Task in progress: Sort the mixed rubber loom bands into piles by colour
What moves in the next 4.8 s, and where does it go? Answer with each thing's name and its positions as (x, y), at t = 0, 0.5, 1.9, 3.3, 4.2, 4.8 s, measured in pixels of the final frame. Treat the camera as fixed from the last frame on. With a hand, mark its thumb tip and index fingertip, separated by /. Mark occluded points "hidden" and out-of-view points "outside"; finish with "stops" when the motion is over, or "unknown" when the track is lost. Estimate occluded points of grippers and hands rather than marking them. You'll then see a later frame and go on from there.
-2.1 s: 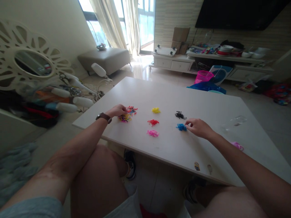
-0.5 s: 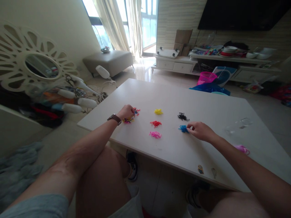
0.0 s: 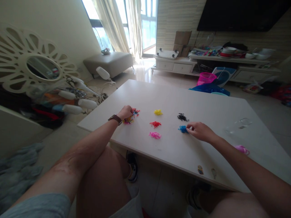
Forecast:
blue loom band: hidden hidden (138, 113) (174, 134) (188, 127) hidden
yellow loom band: hidden hidden hidden (173, 133) (157, 108) hidden
left hand: (132, 115)/(133, 115) (133, 112)/(132, 112) (139, 115)/(137, 115) (172, 137)/(173, 136) (157, 107)/(157, 107) (144, 104)/(145, 104)
right hand: (187, 129)/(187, 131) (187, 129)/(187, 131) (187, 129)/(187, 132) (176, 135)/(174, 136) (190, 127)/(189, 128) (189, 129)/(188, 129)

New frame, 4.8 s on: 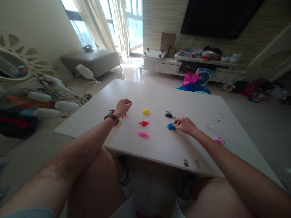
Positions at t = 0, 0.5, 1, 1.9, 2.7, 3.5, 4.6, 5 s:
left hand: (131, 104)/(132, 104) (113, 103)/(114, 102) (112, 109)/(112, 108) (116, 109)/(113, 109) (118, 110)/(116, 110) (116, 109)/(113, 109) (120, 113)/(119, 113) (119, 119)/(120, 118)
right hand: (175, 126)/(174, 126) (168, 131)/(165, 124) (168, 130)/(168, 129) (176, 121)/(175, 119) (175, 122)/(175, 121) (175, 122)/(175, 121) stops

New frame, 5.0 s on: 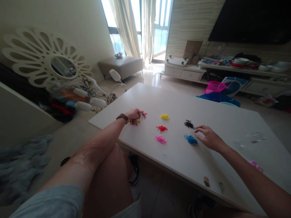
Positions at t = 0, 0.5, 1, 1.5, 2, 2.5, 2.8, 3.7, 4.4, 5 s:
black loom band: hidden hidden hidden hidden (185, 129) (184, 132) (184, 136) (194, 128) hidden hidden
left hand: (138, 119)/(139, 119) (153, 117)/(154, 116) (163, 112)/(165, 114) (175, 119)/(180, 121) (183, 132)/(189, 128) (184, 133)/(189, 126) (183, 136)/(189, 130) (161, 124)/(164, 122) (155, 119)/(155, 118) unknown
right hand: (195, 134)/(195, 134) (195, 134)/(195, 134) (196, 133)/(195, 133) (192, 134)/(188, 130) (189, 137)/(182, 130) (188, 138)/(181, 132) (185, 138)/(183, 140) (196, 130)/(195, 132) (198, 124)/(198, 125) (198, 126)/(197, 126)

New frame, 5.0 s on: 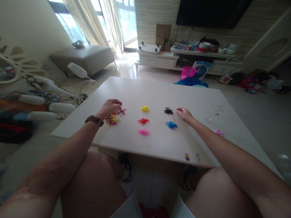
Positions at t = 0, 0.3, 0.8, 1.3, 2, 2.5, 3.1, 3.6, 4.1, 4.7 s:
right hand: (177, 111)/(176, 111) (179, 118)/(179, 118) (178, 121)/(178, 120) (178, 121)/(178, 120) (178, 121)/(178, 120) (178, 121)/(178, 119) (165, 126)/(158, 120) (164, 128)/(156, 124) (163, 123)/(164, 123) (163, 121)/(165, 122)

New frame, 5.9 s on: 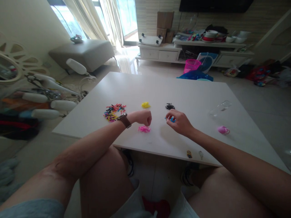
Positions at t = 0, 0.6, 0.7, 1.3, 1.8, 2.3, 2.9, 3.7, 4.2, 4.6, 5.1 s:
blue loom band: (165, 119) (173, 115) (175, 117) (176, 120) hidden hidden hidden hidden hidden hidden hidden
left hand: (146, 125)/(149, 127) (145, 128)/(149, 130) (145, 128)/(149, 130) (148, 127)/(151, 127) (151, 125)/(151, 125) (159, 119)/(161, 118) (161, 112)/(160, 112) (138, 99)/(137, 99) (119, 106)/(118, 105) (123, 113)/(121, 111) (121, 112)/(120, 112)
right hand: (168, 119)/(167, 120) (174, 116)/(173, 116) (176, 117)/(175, 117) (179, 120)/(177, 120) (178, 117)/(176, 117) (172, 118)/(171, 119) (169, 118)/(168, 116) (172, 117)/(169, 116) (173, 118)/(170, 118) stops

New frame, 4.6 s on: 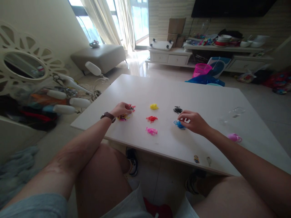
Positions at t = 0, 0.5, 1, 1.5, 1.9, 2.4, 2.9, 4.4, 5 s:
blue loom band: hidden hidden hidden hidden hidden (137, 111) (165, 119) (180, 116) (184, 121)
left hand: (132, 113)/(131, 111) (130, 112)/(129, 112) (133, 111)/(131, 111) (131, 110)/(129, 111) (130, 109)/(127, 108) (140, 110)/(139, 109) (166, 119)/(165, 116) (156, 105)/(152, 103) (142, 100)/(140, 99)
right hand: (180, 121)/(178, 122) (180, 121)/(178, 122) (180, 122)/(178, 123) (180, 122)/(178, 123) (180, 122)/(178, 124) (179, 123)/(177, 124) (176, 123)/(174, 123) (181, 116)/(180, 118) (185, 121)/(185, 122)

